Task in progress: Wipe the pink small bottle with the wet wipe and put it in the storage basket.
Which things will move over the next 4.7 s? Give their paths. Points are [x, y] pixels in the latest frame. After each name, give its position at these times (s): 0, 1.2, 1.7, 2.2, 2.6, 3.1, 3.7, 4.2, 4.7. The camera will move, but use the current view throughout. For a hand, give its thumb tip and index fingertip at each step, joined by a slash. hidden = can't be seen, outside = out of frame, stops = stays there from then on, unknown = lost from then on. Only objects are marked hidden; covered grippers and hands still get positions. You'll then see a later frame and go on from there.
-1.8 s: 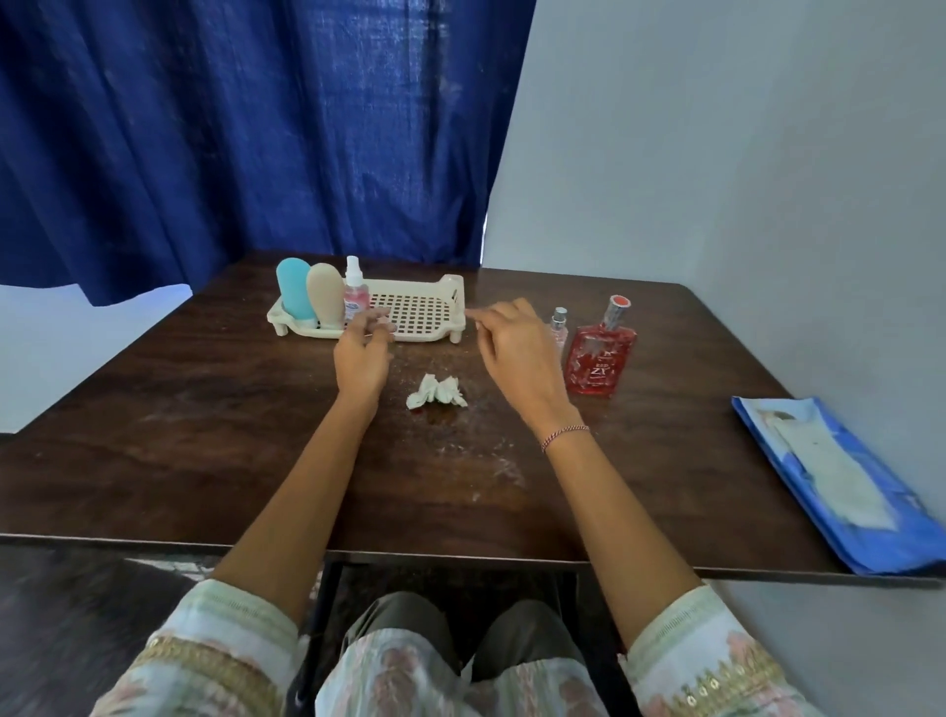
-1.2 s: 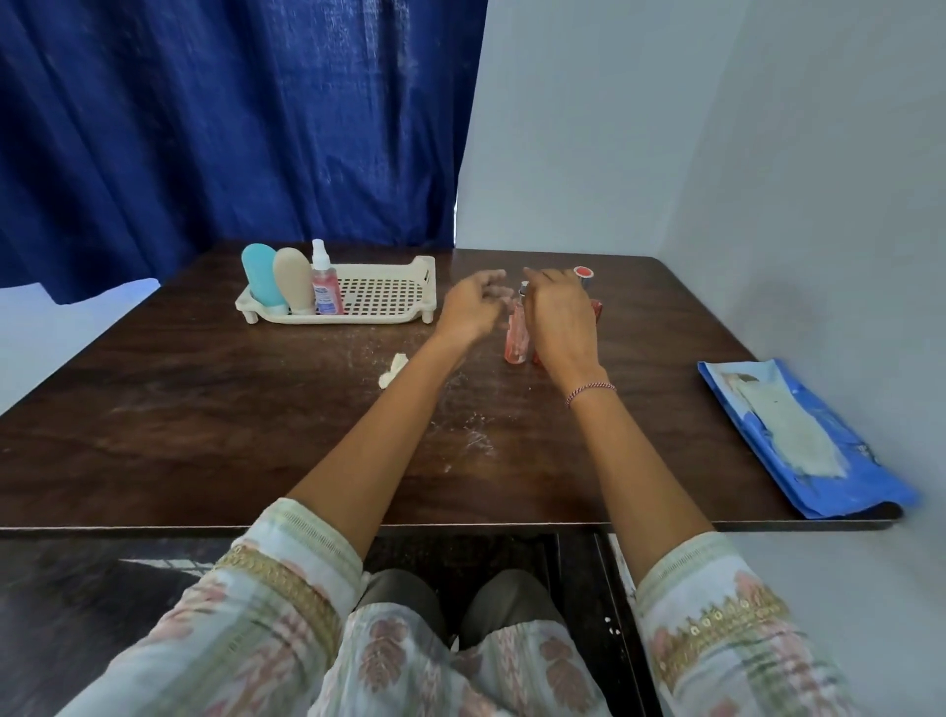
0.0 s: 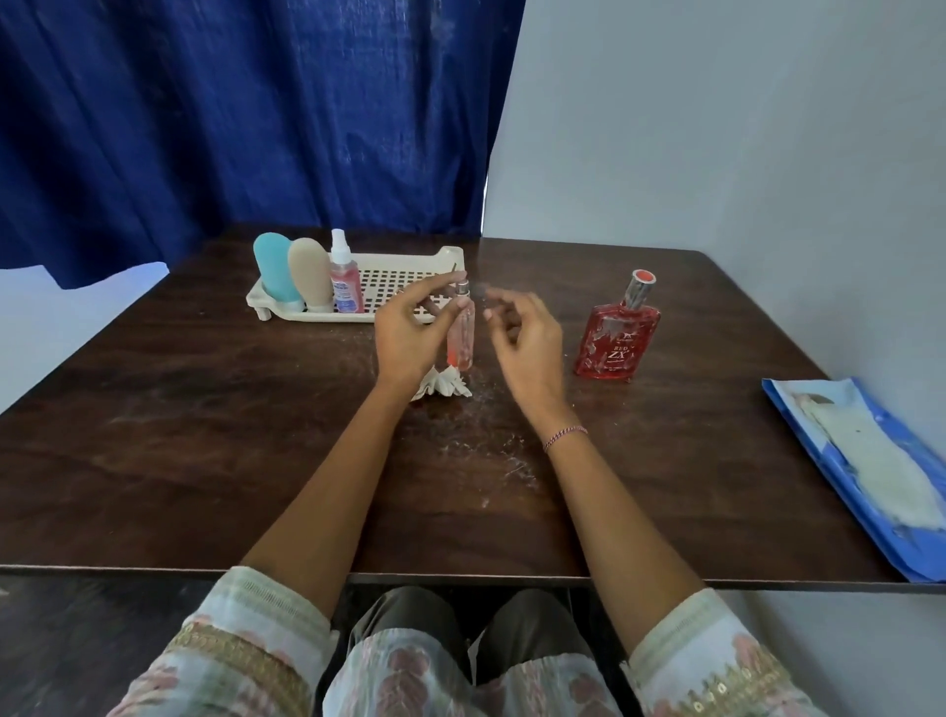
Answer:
small pink bottle with silver nozzle: [461, 328] [455, 300] [455, 300] [455, 300] [461, 302] [469, 305] [471, 320] [469, 322] [481, 305]
crumpled white wet wipe: [442, 384] [428, 388] [453, 337] [450, 330] [452, 326] [457, 345] [487, 359] [483, 389] [483, 389]
left hand: [462, 299]/[454, 270] [434, 316]/[435, 323] [437, 325]/[452, 321] [442, 316]/[442, 309] [443, 325]/[447, 301] [443, 324]/[456, 310] [455, 354]/[472, 327] [453, 324]/[452, 326] [466, 340]/[459, 322]
right hand: [490, 315]/[486, 293] [435, 386]/[431, 367] [464, 321]/[471, 300] [447, 338]/[459, 301] [458, 329]/[459, 304] [473, 330]/[459, 332] [479, 370]/[484, 342] [493, 315]/[492, 315] [481, 335]/[498, 319]

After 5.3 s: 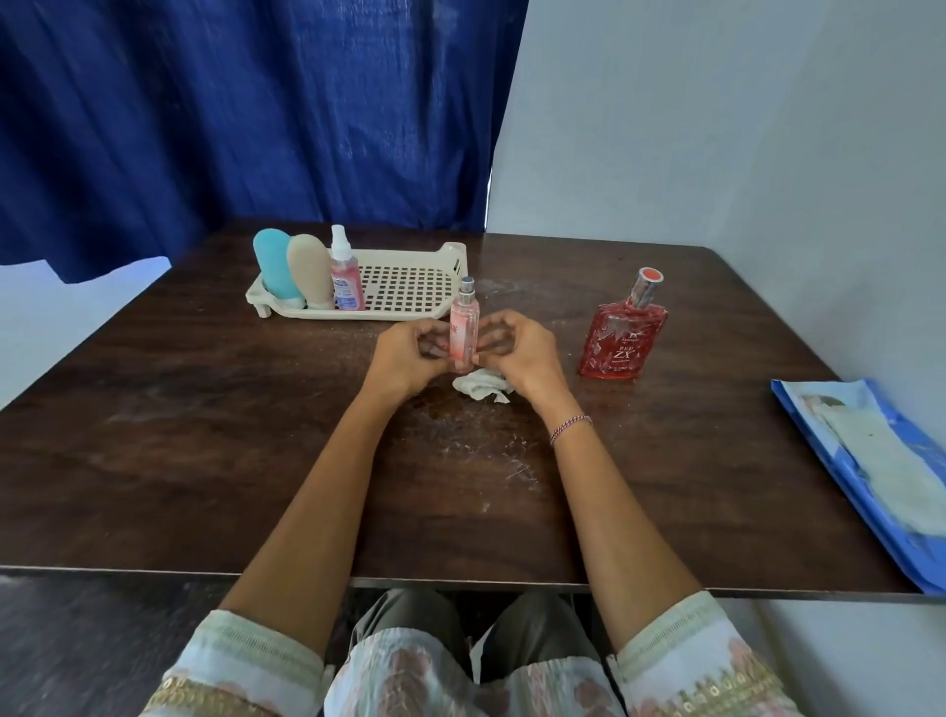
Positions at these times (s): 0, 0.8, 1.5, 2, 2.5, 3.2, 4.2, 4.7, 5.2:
crumpled white wet wipe: [482, 386] [473, 391] [485, 313] [478, 316] [476, 319] [461, 338] [460, 368] [465, 319] [452, 379]
left hand: [463, 373]/[458, 336] [474, 275]/[479, 248] [470, 289]/[472, 260] [457, 291]/[470, 269] [463, 299]/[469, 271] [478, 295]/[473, 273] [440, 282]/[431, 267] [456, 291]/[454, 263] [439, 285]/[448, 266]
right hand: [472, 364]/[477, 331] [467, 400]/[472, 377] [485, 316]/[484, 296] [479, 316]/[480, 293] [475, 326]/[476, 307] [460, 343]/[462, 329] [463, 373]/[455, 359] [470, 327]/[463, 311] [451, 383]/[443, 366]

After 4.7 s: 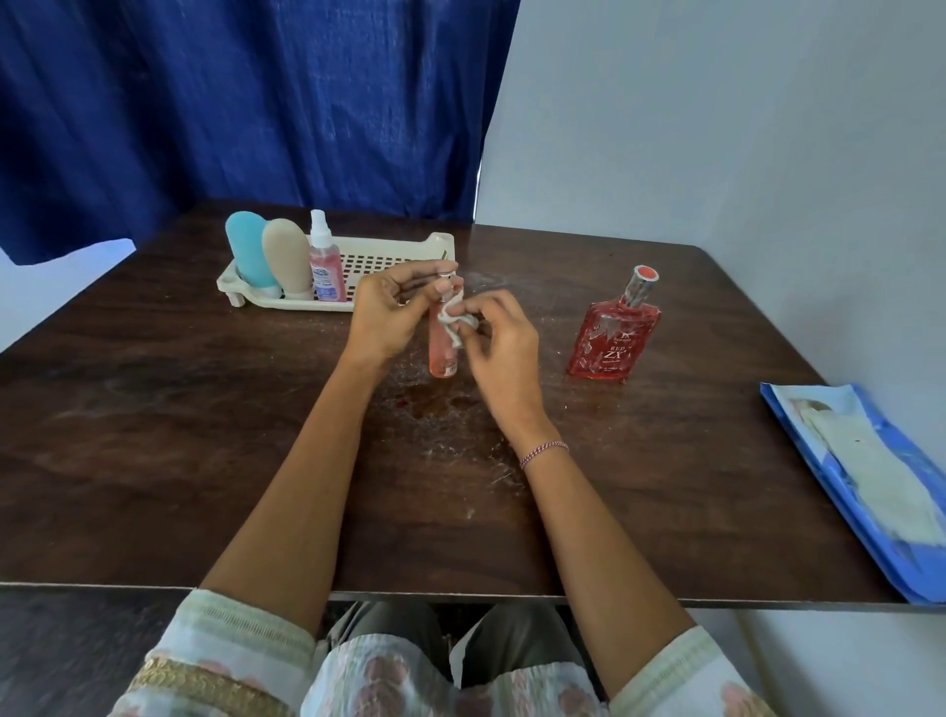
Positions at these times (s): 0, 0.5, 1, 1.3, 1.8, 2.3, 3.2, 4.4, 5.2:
small pink bottle with silver nozzle: [442, 334] [438, 321] [435, 338] [436, 339] [435, 331] [437, 340] [436, 340] [429, 336] [417, 325]
crumpled white wet wipe: [454, 316] [439, 379] [451, 316] [454, 314] [441, 333] [451, 312] [445, 310] [438, 327] [423, 343]
left hand: [446, 287]/[444, 258] [428, 281]/[438, 261] [447, 282]/[447, 260] [449, 286]/[449, 262] [451, 284]/[450, 262] [447, 288]/[450, 267] [447, 284]/[450, 268] [439, 285]/[438, 268] [414, 273]/[420, 262]
right hand: [459, 325]/[453, 309] [437, 383]/[430, 366] [455, 326]/[449, 308] [463, 320]/[456, 302] [435, 338]/[438, 325] [453, 322]/[453, 305] [454, 323]/[446, 304] [444, 337]/[440, 321] [429, 348]/[422, 327]

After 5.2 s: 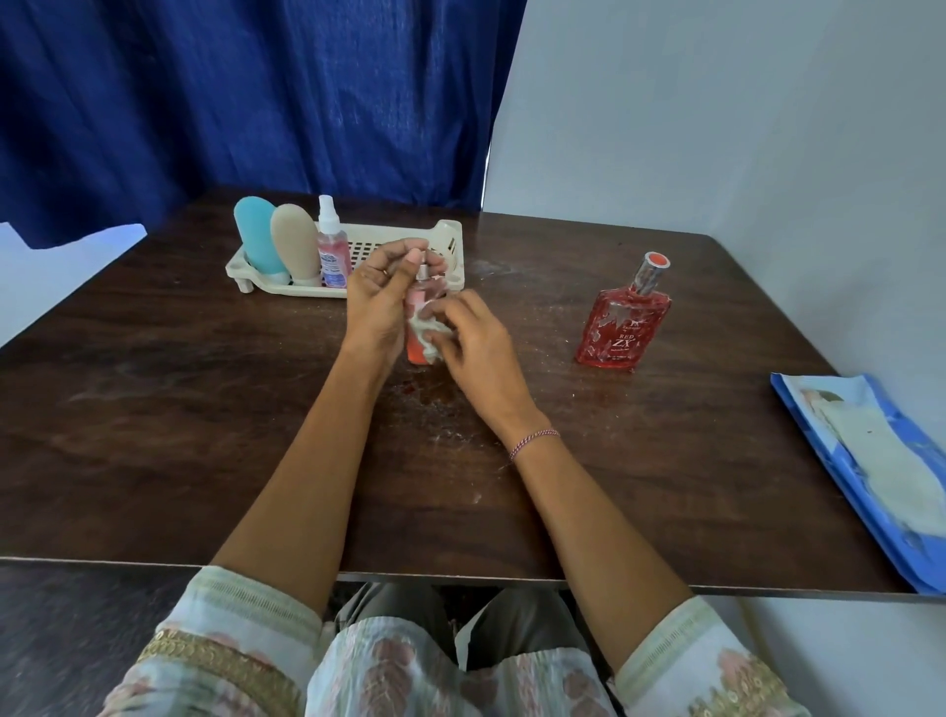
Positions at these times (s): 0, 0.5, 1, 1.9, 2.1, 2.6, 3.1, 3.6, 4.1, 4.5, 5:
small pink bottle with silver nozzle: [421, 310] [388, 288] [393, 289] [466, 317] [473, 308] [469, 311] [460, 310] [456, 302] [464, 302] [466, 321] [458, 305]
crumpled white wet wipe: [427, 328] [414, 325] [416, 319] [499, 276] [504, 273] [507, 300] [502, 306] [506, 295] [501, 280] [518, 290] [499, 285]
left hand: [419, 257]/[425, 246] [368, 247]/[377, 237] [382, 249]/[390, 249] [482, 281]/[505, 281] [487, 298]/[501, 284] [481, 328]/[491, 288] [470, 330]/[486, 285] [470, 321]/[481, 271] [467, 277]/[488, 304] [474, 284]/[493, 316] [458, 272]/[485, 287]
right hand: [433, 333]/[427, 313] [417, 341]/[413, 320] [408, 333]/[417, 305] [512, 284]/[509, 258] [515, 285]/[508, 264] [518, 288]/[508, 293] [515, 294]/[507, 290] [518, 291]/[503, 282] [500, 298]/[493, 279] [507, 313]/[501, 280] [498, 297]/[496, 278]

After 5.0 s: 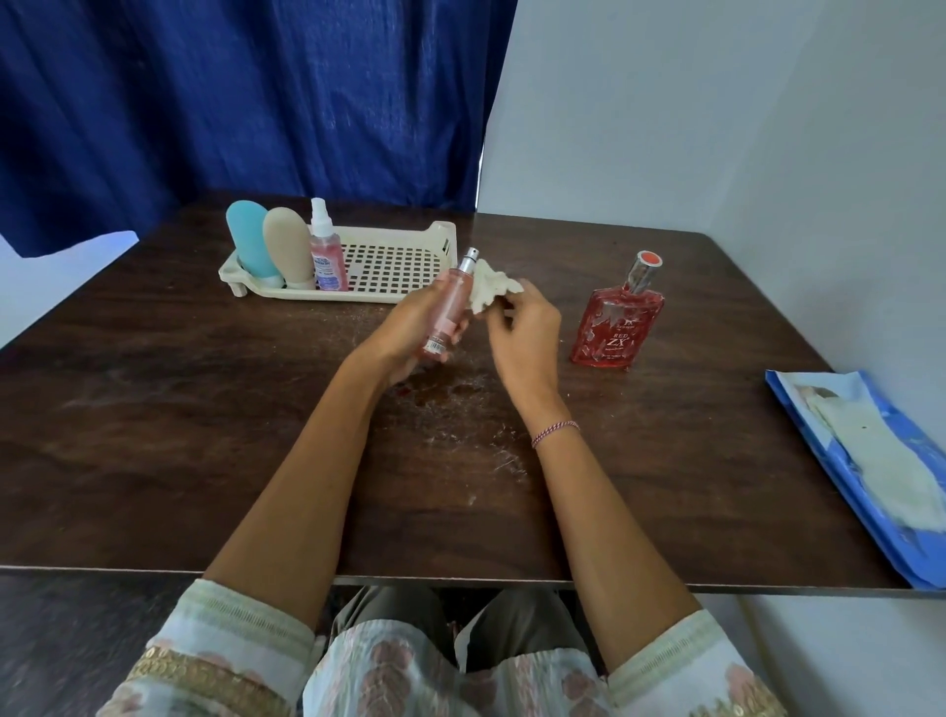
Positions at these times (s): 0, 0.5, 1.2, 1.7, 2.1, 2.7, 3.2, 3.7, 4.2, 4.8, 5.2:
small pink bottle with silver nozzle: [451, 306] [442, 272] [425, 283] [438, 320] [393, 283] [399, 287] [399, 287] [405, 282] [400, 270] [381, 238] [361, 247]
crumpled white wet wipe: [491, 285] [433, 314] [432, 325] [463, 308] [405, 326] [418, 325] [436, 357] [432, 375] stops
left hand: [450, 273]/[477, 288] [429, 255]/[459, 262] [433, 250]/[452, 252] [437, 267]/[463, 286] [382, 249]/[399, 263] [379, 265]/[396, 267] [375, 249]/[392, 258] [389, 245]/[397, 248] [407, 248]/[389, 246] [369, 258]/[360, 238] [347, 273]/[336, 257]
right hand: [490, 298]/[488, 279] [439, 307]/[440, 292] [437, 315]/[434, 299] [469, 301]/[467, 281] [409, 336]/[404, 303] [428, 327]/[425, 306] [436, 350]/[448, 338] [445, 320]/[453, 322] [405, 302]/[426, 286] [368, 251]/[384, 225] [362, 264]/[376, 234]

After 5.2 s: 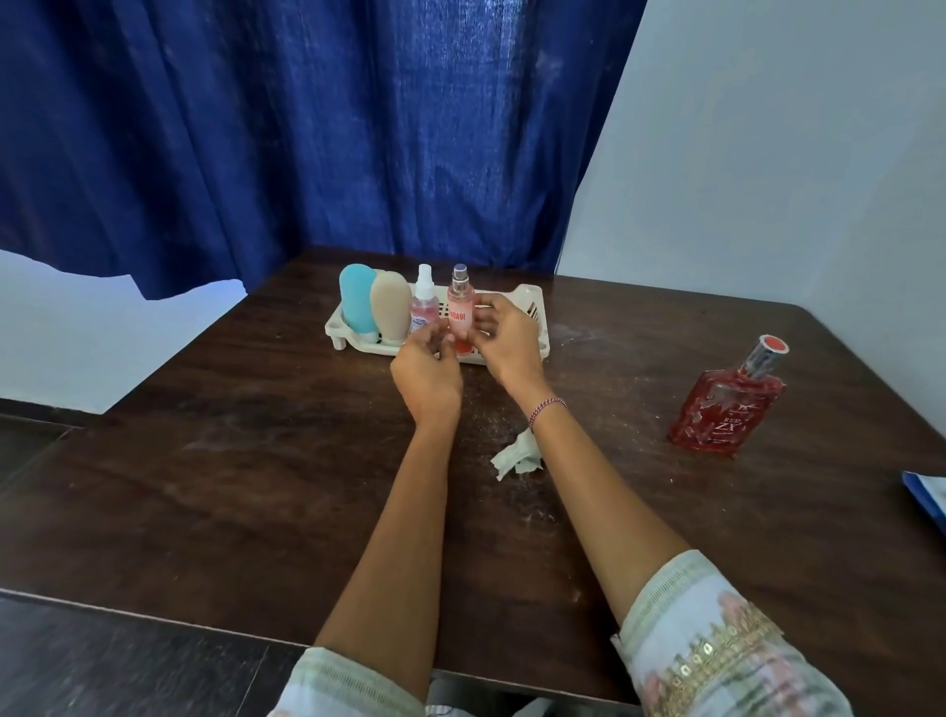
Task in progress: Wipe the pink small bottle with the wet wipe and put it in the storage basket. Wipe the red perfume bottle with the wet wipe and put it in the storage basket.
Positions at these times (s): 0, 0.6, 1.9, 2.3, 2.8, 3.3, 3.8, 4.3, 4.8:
red perfume bottle: [726, 408] [726, 408] [726, 408] [726, 408] [726, 408] [730, 410] [599, 351] [525, 370] [524, 371]
left hand: [446, 336]/[436, 320] [442, 342]/[432, 325] [482, 330]/[478, 314] [618, 325]/[626, 316] [687, 368]/[686, 355] [691, 392]/[687, 366] [567, 336]/[556, 306] [495, 360]/[487, 335] [492, 388]/[463, 392]
right hand: [459, 328]/[473, 299] [461, 336]/[465, 305] [541, 295]/[530, 262] [718, 284]/[698, 257] [793, 380]/[799, 350] [748, 405]/[762, 372] [622, 344]/[634, 313] [548, 358]/[556, 329] [566, 394]/[580, 380]

